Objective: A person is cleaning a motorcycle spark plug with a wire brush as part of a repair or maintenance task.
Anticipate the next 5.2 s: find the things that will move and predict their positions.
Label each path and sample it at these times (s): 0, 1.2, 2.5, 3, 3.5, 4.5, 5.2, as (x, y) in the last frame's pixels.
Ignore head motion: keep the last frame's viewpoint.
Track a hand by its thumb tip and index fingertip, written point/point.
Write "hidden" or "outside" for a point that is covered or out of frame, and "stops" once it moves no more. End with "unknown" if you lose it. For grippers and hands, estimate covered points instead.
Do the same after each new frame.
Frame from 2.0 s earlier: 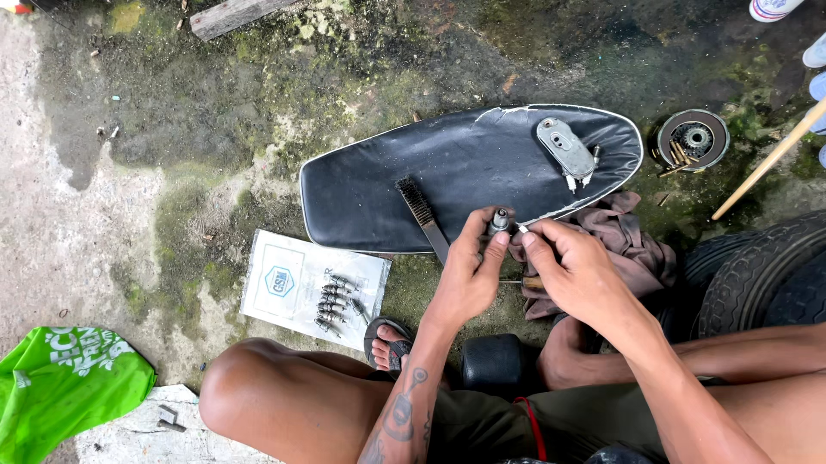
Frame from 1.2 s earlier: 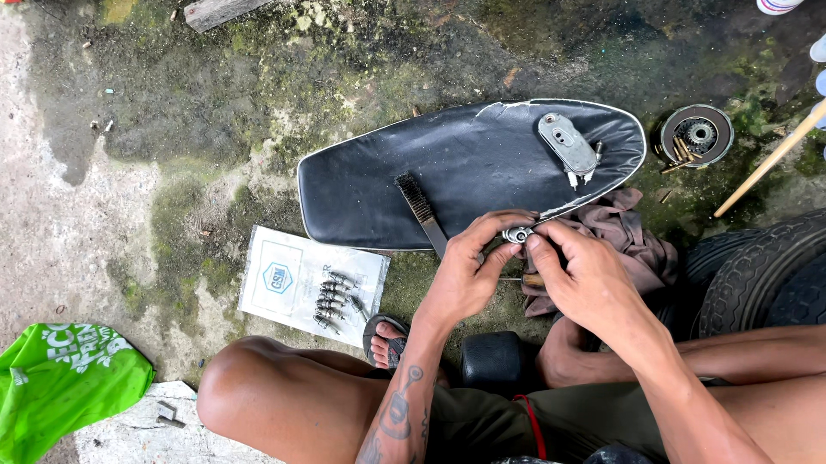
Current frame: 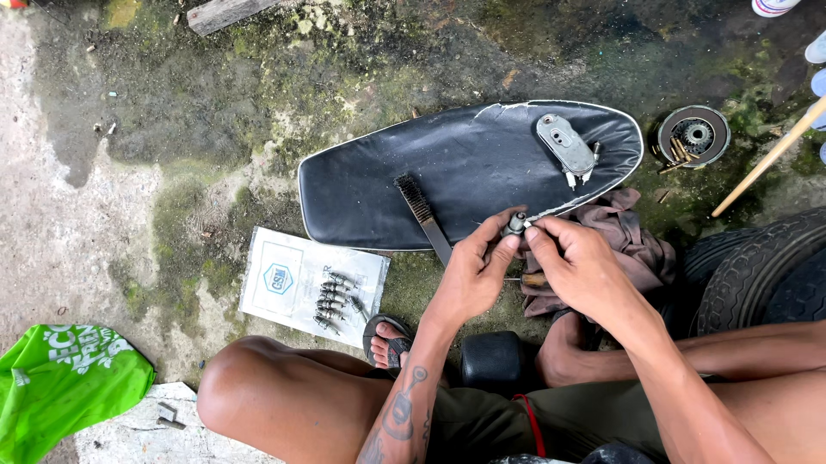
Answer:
spark plug: (515, 224) (508, 222) (452, 217) (383, 239) (374, 248) (471, 219) (455, 219)
wooden-handled wire brush: (423, 218) (423, 218) (423, 218) (423, 218) (438, 218) (495, 220) (476, 232)
thin metal pick: (528, 224) (524, 229) hidden (502, 244) (502, 244) hidden hidden
left hand: (515, 236)/(527, 214) (516, 233)/(514, 213) (460, 226)/(461, 203) (393, 244)/(383, 222) (382, 253)/(381, 236) (468, 223)/(474, 203) (456, 226)/(456, 215)
right hand: (531, 230)/(521, 246) (532, 238)/(510, 249) (508, 229)/(509, 215) (445, 259)/(459, 231) (453, 241)/(458, 231) (511, 219)/(500, 251) (489, 233)/(476, 264)

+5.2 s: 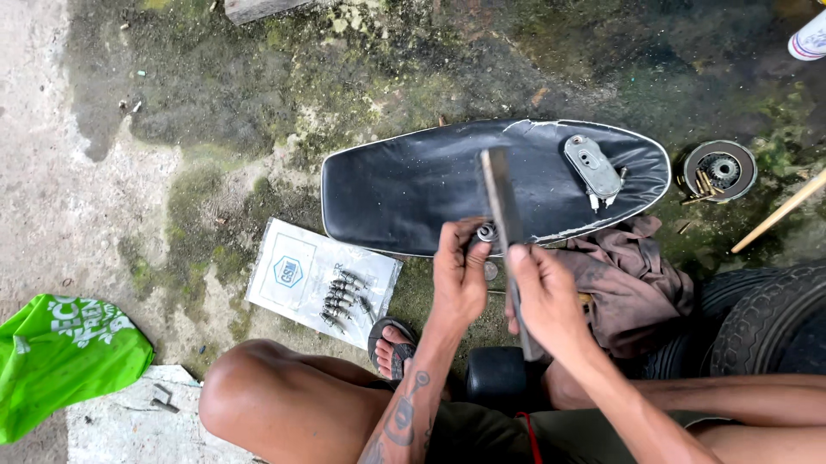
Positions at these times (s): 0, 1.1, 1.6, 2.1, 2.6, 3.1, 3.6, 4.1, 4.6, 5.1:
wooden-handled wire brush: (511, 249) (520, 238) (521, 236) (521, 235) (539, 239) (517, 250) (515, 250) (513, 255) (533, 243) (521, 250)
left hand: (486, 240)/(486, 229) (492, 239)/(495, 223) (497, 241)/(502, 228) (494, 242)/(497, 235) (502, 240)/(501, 215) (495, 236)/(486, 219) (497, 235)/(493, 223) (494, 236)/(492, 218) (493, 237)/(500, 215) (494, 235)/(489, 220)
right hand: (519, 250)/(503, 280) (523, 234)/(512, 267) (526, 227)/(516, 263) (525, 223)/(513, 256) (544, 235)/(529, 265) (522, 250)/(512, 281) (518, 245)/(509, 280) (515, 249)/(506, 283) (539, 242)/(525, 269) (527, 250)/(518, 277)

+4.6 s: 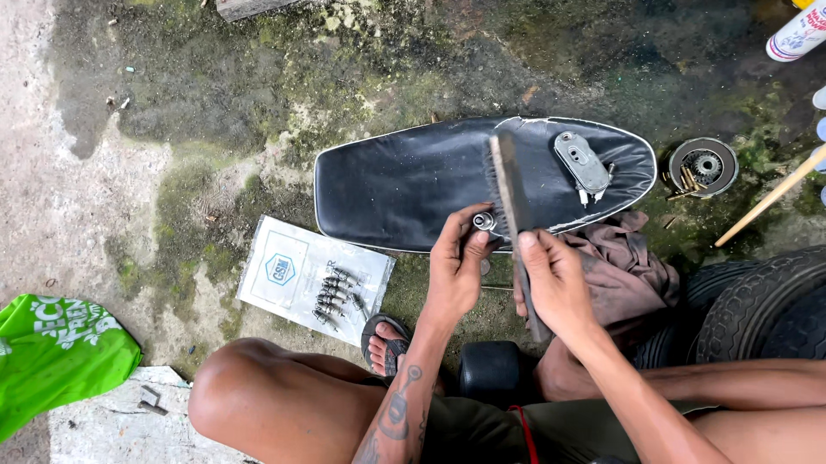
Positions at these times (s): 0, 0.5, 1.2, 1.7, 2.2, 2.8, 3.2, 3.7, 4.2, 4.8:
wooden-handled wire brush: (520, 233) (510, 241) (511, 231) (544, 217) (522, 237) (503, 256) (510, 241) (533, 224) (521, 233) (517, 235)
right hand: (527, 236)/(514, 263) (515, 244)/(506, 271) (513, 231)/(504, 258) (554, 218)/(536, 243) (527, 242)/(515, 265) (504, 253)/(495, 281) (510, 235)/(503, 264) (539, 221)/(524, 246) (519, 235)/(514, 257) (514, 235)/(503, 257)

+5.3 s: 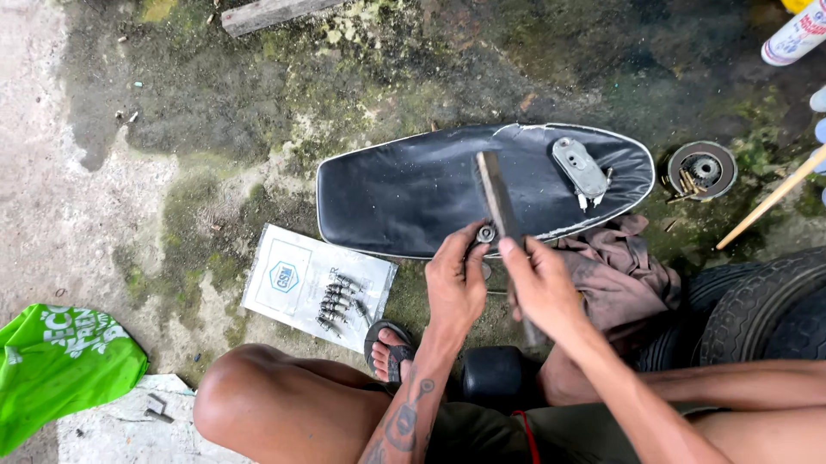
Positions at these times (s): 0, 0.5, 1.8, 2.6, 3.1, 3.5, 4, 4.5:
spark plug: (485, 235) (503, 241) (477, 230) (499, 241) (494, 234) (490, 239) (480, 237) (490, 238)
wooden-handled wire brush: (508, 244) (539, 227) (504, 250) (516, 234) (521, 243) (515, 253) (507, 258) (532, 235)
left hand: (485, 244)/(486, 225) (503, 248)/(509, 226) (480, 243)/(480, 225) (501, 251)/(502, 232) (496, 248)/(499, 222) (491, 250)/(487, 233) (486, 246)/(481, 229) (489, 244)/(497, 221)
right hand: (508, 243)/(500, 265) (524, 236)/(527, 243) (502, 254)/(489, 262) (518, 234)/(509, 257) (520, 250)/(507, 261) (515, 252)/(500, 269) (509, 258)/(498, 280) (526, 247)/(518, 259)

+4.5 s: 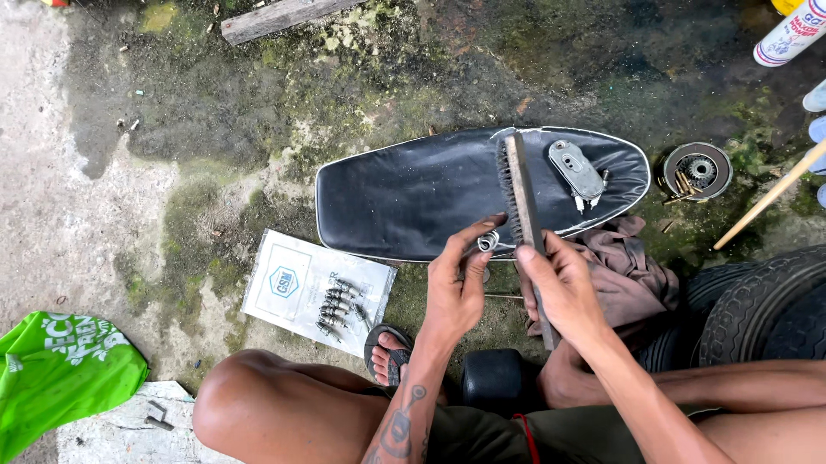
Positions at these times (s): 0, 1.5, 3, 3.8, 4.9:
spark plug: (487, 241) (487, 232) (465, 217) (470, 226) (470, 226)
wooden-handled wire brush: (529, 237) (514, 236) (506, 255) (502, 257) (509, 252)
left hand: (486, 247)/(493, 224) (487, 240)/(489, 220) (473, 228)/(470, 211) (471, 231)/(470, 214) (469, 237)/(472, 213)
right hand: (522, 249)/(516, 262) (524, 229)/(506, 253) (514, 249)/(498, 278) (513, 256)/(493, 280) (518, 249)/(498, 270)

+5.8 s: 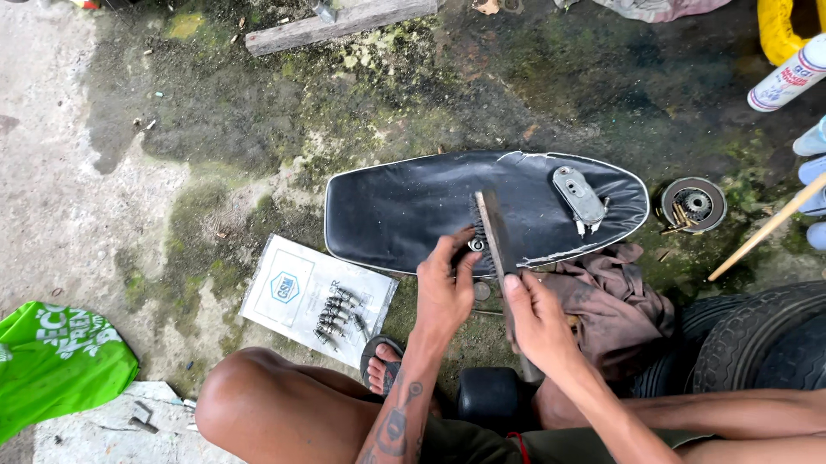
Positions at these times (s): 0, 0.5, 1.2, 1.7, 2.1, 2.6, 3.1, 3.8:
spark plug: (476, 245) (485, 244) (482, 247) (483, 251) (490, 245) (461, 251) (464, 241) (479, 248)
wooden-handled wire brush: (506, 280) (519, 270) (511, 278) (509, 281) (546, 254) (508, 273) (533, 252) (523, 254)
left hand: (480, 252)/(476, 236) (488, 256)/(492, 236) (488, 260)/(486, 246) (485, 256)/(486, 240) (472, 251)/(492, 245) (449, 247)/(466, 255) (462, 243)/(465, 247) (467, 250)/(481, 260)
right hand: (510, 278)/(503, 309) (528, 265)/(509, 290) (515, 275)/(499, 294) (514, 275)/(501, 302) (560, 248)/(541, 266) (502, 284)/(509, 275) (545, 244)/(521, 253) (539, 251)/(534, 287)

